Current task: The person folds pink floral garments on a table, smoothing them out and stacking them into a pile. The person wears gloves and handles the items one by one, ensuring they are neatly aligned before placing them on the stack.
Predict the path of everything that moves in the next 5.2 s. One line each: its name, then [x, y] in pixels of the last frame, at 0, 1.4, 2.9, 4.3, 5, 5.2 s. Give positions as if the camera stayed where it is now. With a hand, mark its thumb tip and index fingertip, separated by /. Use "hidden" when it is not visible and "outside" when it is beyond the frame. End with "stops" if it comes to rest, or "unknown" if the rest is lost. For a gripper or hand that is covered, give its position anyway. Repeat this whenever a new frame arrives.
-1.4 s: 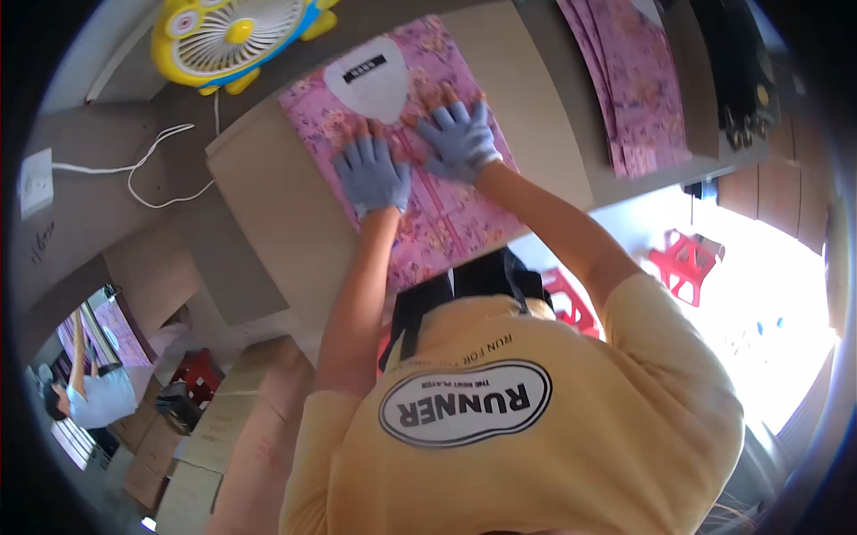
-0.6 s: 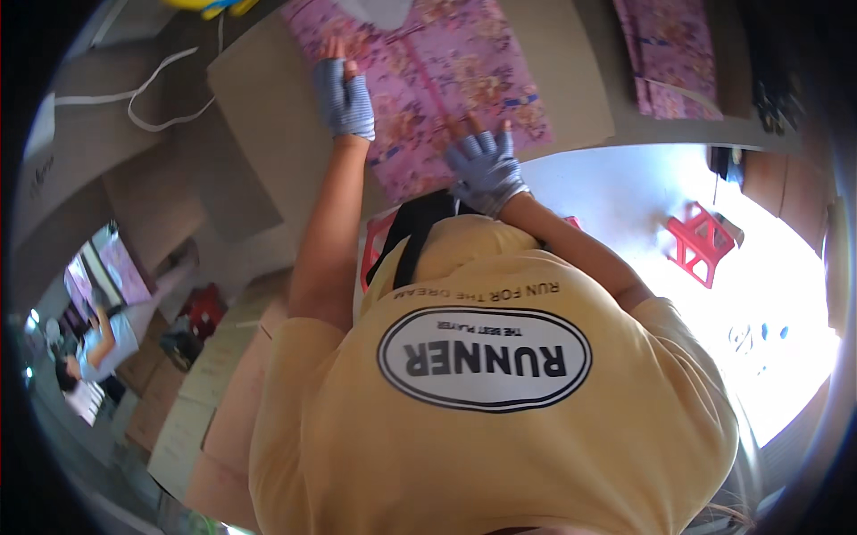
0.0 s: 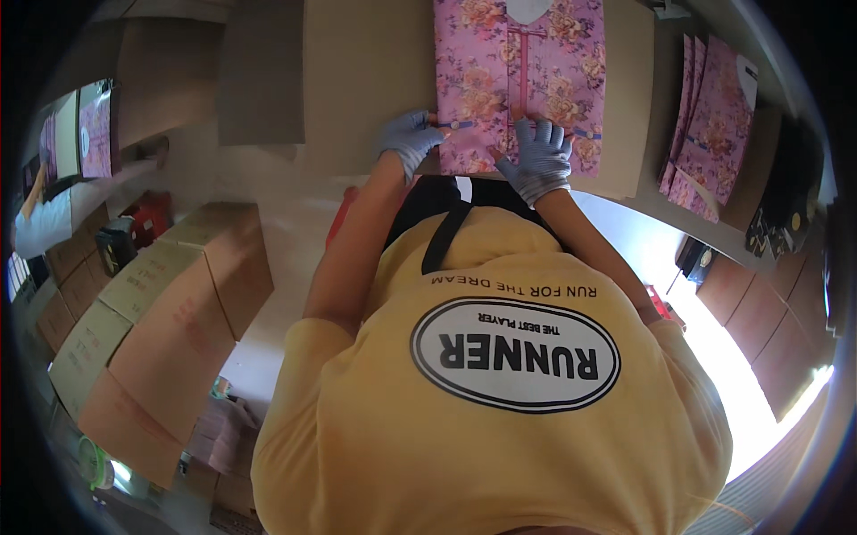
pink floral paper garment: [520, 67] [525, 75] [518, 80] [497, 96] [503, 93] [519, 102]
left hand: [449, 130]/[444, 121] [544, 136]/[525, 94] [510, 116]/[516, 91] [501, 99]/[501, 71] [490, 99]/[500, 64] [496, 90]/[495, 66]
right hand: [496, 154]/[518, 114] [367, 27]/[342, 2] [526, 96]/[522, 73] [675, 149]/[678, 142] [663, 122]/[670, 102] [551, 112]/[551, 86]

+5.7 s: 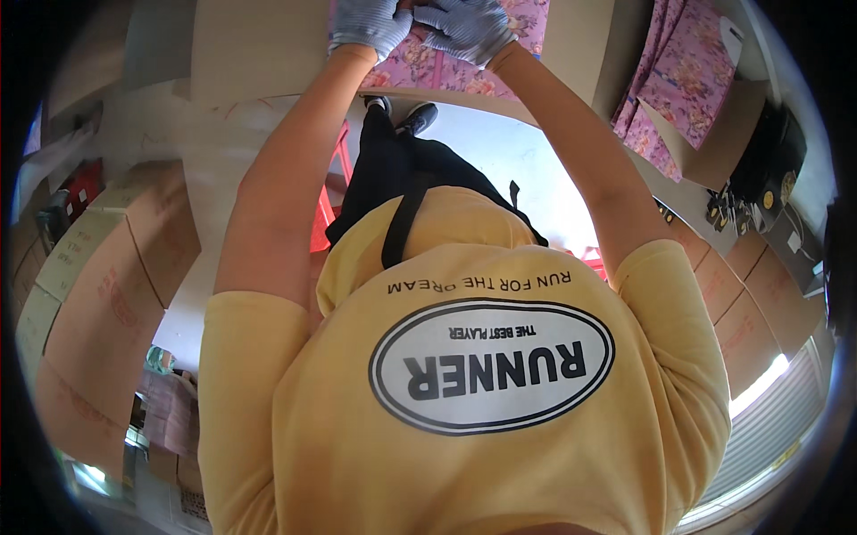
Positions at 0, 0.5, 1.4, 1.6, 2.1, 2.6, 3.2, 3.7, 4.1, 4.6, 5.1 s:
pink floral paper garment: [435, 27] [432, 25] [434, 19] [437, 16] [436, 19] [435, 11] [438, 8] [438, 2] [437, 4] outside outside
left hand: [400, 7]/outside [409, 70]/[409, 8] [416, 78]/[407, 9] [418, 77]/[408, 7] unknown
right hand: [420, 35]/[416, 15] [420, 65]/[412, 51] [418, 68]/[409, 62] [421, 66]/[414, 63] [420, 69]/[408, 62] [424, 65]/[414, 58] [430, 72]/[415, 60] [451, 85]/[435, 71] [449, 95]/[442, 77] [461, 15]/outside outside

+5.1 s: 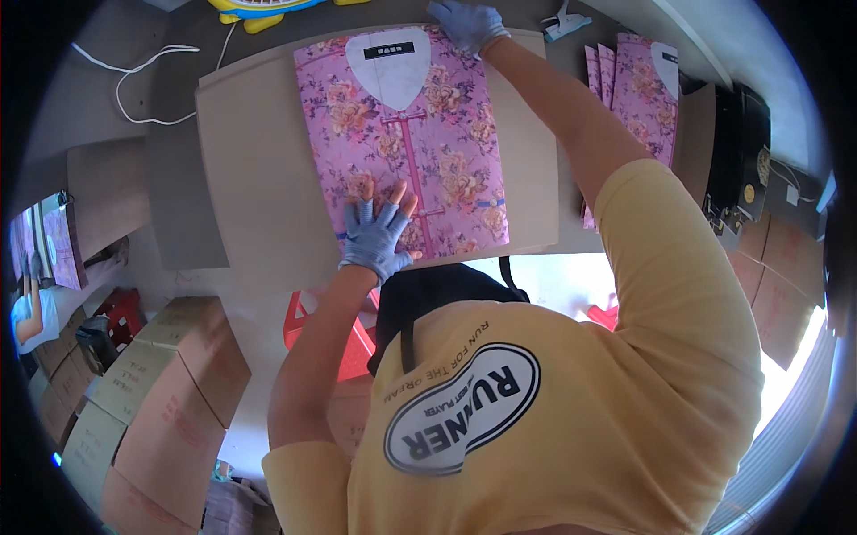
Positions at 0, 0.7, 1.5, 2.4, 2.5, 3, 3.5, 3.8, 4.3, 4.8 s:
pink floral paper garment: [404, 147] [403, 158] [411, 155] [404, 148] [400, 149] [412, 170] [412, 144] [418, 166] [539, 168] [678, 149]
right hand: [434, 21]/[442, 15] [424, 121]/[405, 110] [447, 272]/[426, 250] [430, 25]/[431, 19] [430, 20]/[431, 16] [425, 23]/[424, 10] [456, 231]/[447, 205] [466, 270]/[466, 257] [576, 253]/[576, 248] [655, 218]/[653, 212]

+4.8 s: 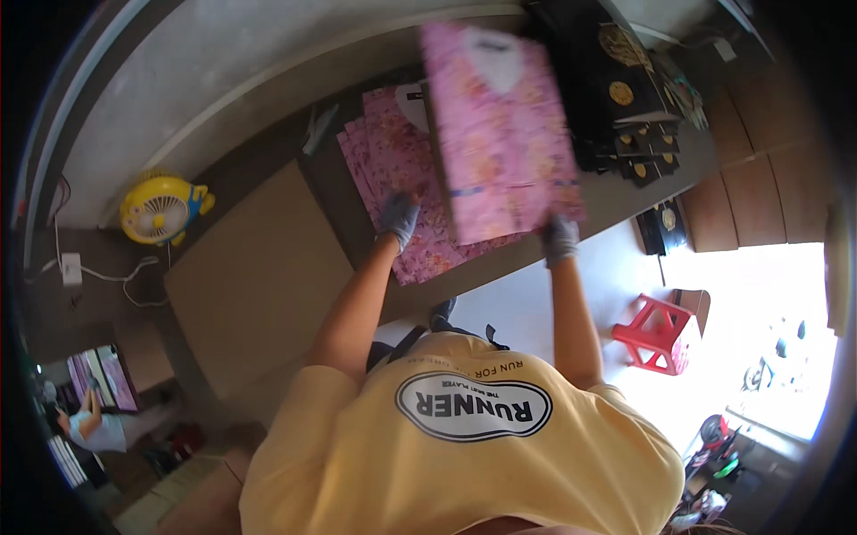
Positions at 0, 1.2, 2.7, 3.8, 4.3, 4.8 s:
pink floral paper garment: [502, 134] [417, 172] stops
pink floral paper garment: [261, 281] [254, 301] [249, 302] [250, 290] [259, 291] [268, 315]
left hand: [411, 195]/[407, 192] [309, 339]/[300, 330] [249, 288]/[234, 273] [244, 288]/[233, 277] [257, 288]/[247, 273] [260, 286]/[244, 267]
right hand: [545, 215]/[544, 210] [347, 222]/[368, 211] [263, 274]/[256, 248] [265, 283]/[260, 258] [262, 284]/[256, 259] [269, 291]/[266, 269]

